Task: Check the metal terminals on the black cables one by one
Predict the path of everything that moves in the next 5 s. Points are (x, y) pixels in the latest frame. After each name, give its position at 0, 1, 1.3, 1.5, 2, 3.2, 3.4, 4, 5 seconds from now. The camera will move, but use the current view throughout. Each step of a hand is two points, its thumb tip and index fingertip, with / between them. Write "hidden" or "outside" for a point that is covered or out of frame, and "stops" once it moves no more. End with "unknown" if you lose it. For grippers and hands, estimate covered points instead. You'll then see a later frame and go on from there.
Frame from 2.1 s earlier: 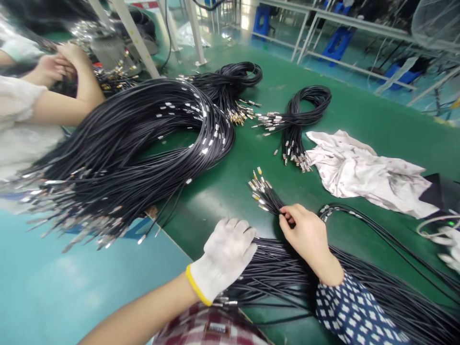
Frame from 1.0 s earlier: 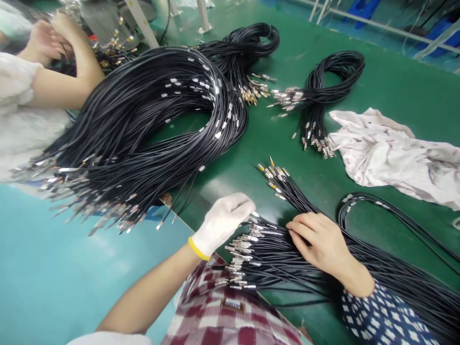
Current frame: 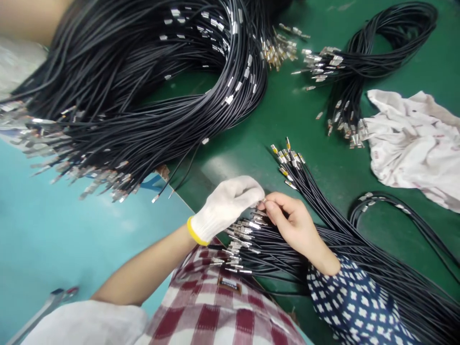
black cable with metal terminal: (266, 205) (269, 201) (271, 202) (271, 200) (280, 196) (277, 199) (276, 200) (282, 200) (278, 198)
left hand: (259, 192)/(261, 201) (263, 190)/(262, 202) (265, 191)/(262, 203) (265, 189)/(264, 200) (277, 190)/(280, 188) (274, 183)/(278, 185) (276, 184)/(278, 188) (284, 190)/(284, 192) (277, 186)/(281, 190)
right hand: (265, 201)/(261, 213) (267, 200)/(261, 211) (266, 200)/(261, 211) (269, 199)/(261, 206) (273, 197)/(268, 209) (272, 199)/(268, 210) (271, 200)/(267, 214) (277, 198)/(280, 221) (273, 198)/(267, 208)

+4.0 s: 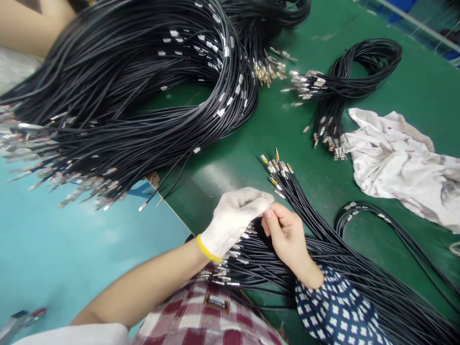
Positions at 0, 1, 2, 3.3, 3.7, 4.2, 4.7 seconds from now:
right hand: (264, 207)/(267, 230) (261, 207)/(255, 217) (264, 207)/(258, 218) (264, 206)/(258, 218) (264, 206)/(258, 218) (260, 212)/(253, 215) (265, 209)/(257, 224)

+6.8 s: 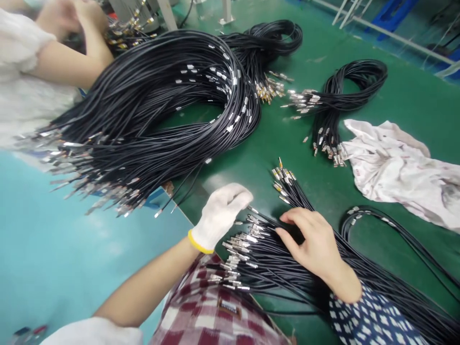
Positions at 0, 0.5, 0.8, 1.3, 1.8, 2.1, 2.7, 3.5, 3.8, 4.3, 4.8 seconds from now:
black cable with metal terminal: (272, 221) (255, 211) (253, 209) (255, 212) (254, 215) (258, 212) (256, 211) stops
left hand: (248, 194)/(250, 203) (241, 197)/(246, 191) (245, 206)/(254, 198) (243, 205)/(246, 207) (241, 212)/(238, 215) (238, 204)/(232, 217) (242, 201)/(244, 211) (244, 204)/(243, 215) (244, 204)/(242, 215) (247, 202)/(241, 216) (256, 199)/(238, 221)
right hand: (277, 225)/(280, 220) (255, 206)/(253, 214) (254, 208)/(252, 216) (255, 210)/(252, 216) (252, 217)/(251, 220) (259, 211)/(256, 218) (256, 211)/(254, 221) (252, 211)/(253, 225) (251, 209)/(252, 223) (251, 212)/(247, 225) (250, 210)/(249, 225)

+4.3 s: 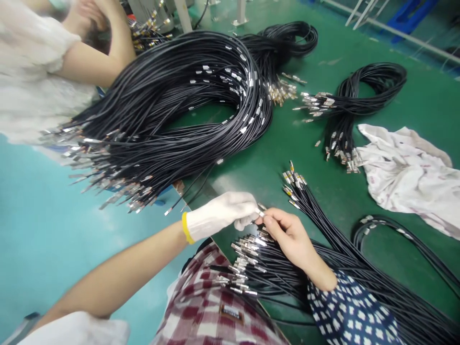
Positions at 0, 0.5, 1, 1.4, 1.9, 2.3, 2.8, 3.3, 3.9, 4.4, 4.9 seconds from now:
left hand: (259, 206)/(252, 220) (269, 204)/(250, 224) (267, 205)/(242, 225) (269, 204)/(243, 223) (268, 201)/(247, 219) (272, 202)/(247, 220) (271, 200)/(251, 220) (271, 166)/(277, 182) (282, 162)/(304, 190) (282, 160)/(304, 192) (282, 159)/(301, 188)
right hand: (263, 216)/(258, 229) (262, 214)/(260, 230) (264, 210)/(263, 228) (265, 209)/(266, 230) (262, 212)/(261, 228) (262, 211)/(264, 228) (260, 211)/(263, 230) (257, 213)/(257, 229) stops

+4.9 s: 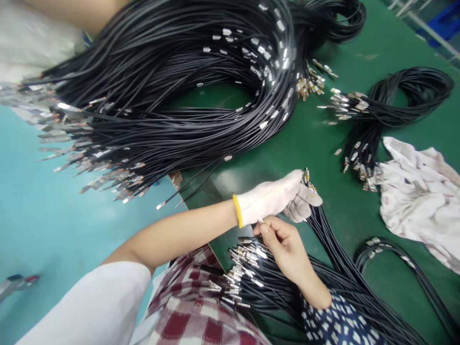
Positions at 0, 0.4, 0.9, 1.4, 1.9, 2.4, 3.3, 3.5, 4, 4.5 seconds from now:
black cable with metal terminal: (262, 222) (278, 221) (261, 221) (260, 223) (269, 221) (270, 218) (310, 228) (314, 243) (299, 238) (301, 237)
left hand: (302, 167)/(319, 204) (293, 171)/(312, 198) (300, 164)/(319, 207) (303, 169)/(323, 211) (294, 164)/(318, 201) (285, 157)/(302, 185) (276, 249)/(274, 248) (284, 236)/(277, 238) (290, 226)/(284, 233) (295, 227)/(293, 239)
right hand: (261, 223)/(256, 237) (276, 225)/(264, 226) (261, 225)/(255, 238) (259, 224)/(254, 238) (270, 224)/(259, 233) (270, 227)/(263, 215) (315, 234)/(313, 236) (322, 247)/(317, 250) (302, 235)/(291, 242) (299, 238)/(293, 248)

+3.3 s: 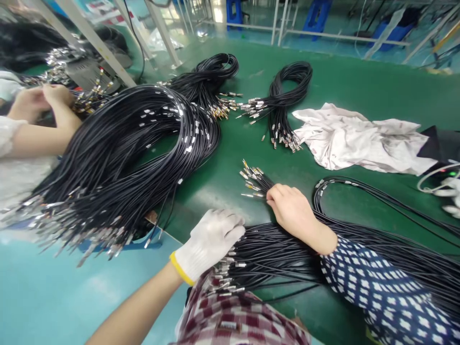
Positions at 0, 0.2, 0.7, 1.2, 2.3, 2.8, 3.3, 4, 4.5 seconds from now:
black cable with metal terminal: (264, 196) (265, 205) (250, 206) (247, 204) (248, 201) (266, 196) hidden hidden hidden
black cable with metal terminal: hidden hidden hidden hidden hidden hidden (257, 215) (262, 209) (251, 204)
left hand: (241, 224)/(244, 226) (240, 211)/(240, 217) (238, 201)/(241, 210) (239, 199)/(242, 208) (244, 193)/(238, 217) (248, 214)/(250, 218) (247, 203)/(248, 209) (246, 200)/(245, 211) (242, 199)/(243, 210)
right hand: (270, 199)/(269, 201) (271, 204)/(270, 208) (250, 203)/(249, 213) (245, 205)/(248, 215) (246, 203)/(249, 214) (263, 201)/(264, 200) (265, 199)/(266, 203) (260, 202)/(261, 205) (250, 206)/(249, 212)

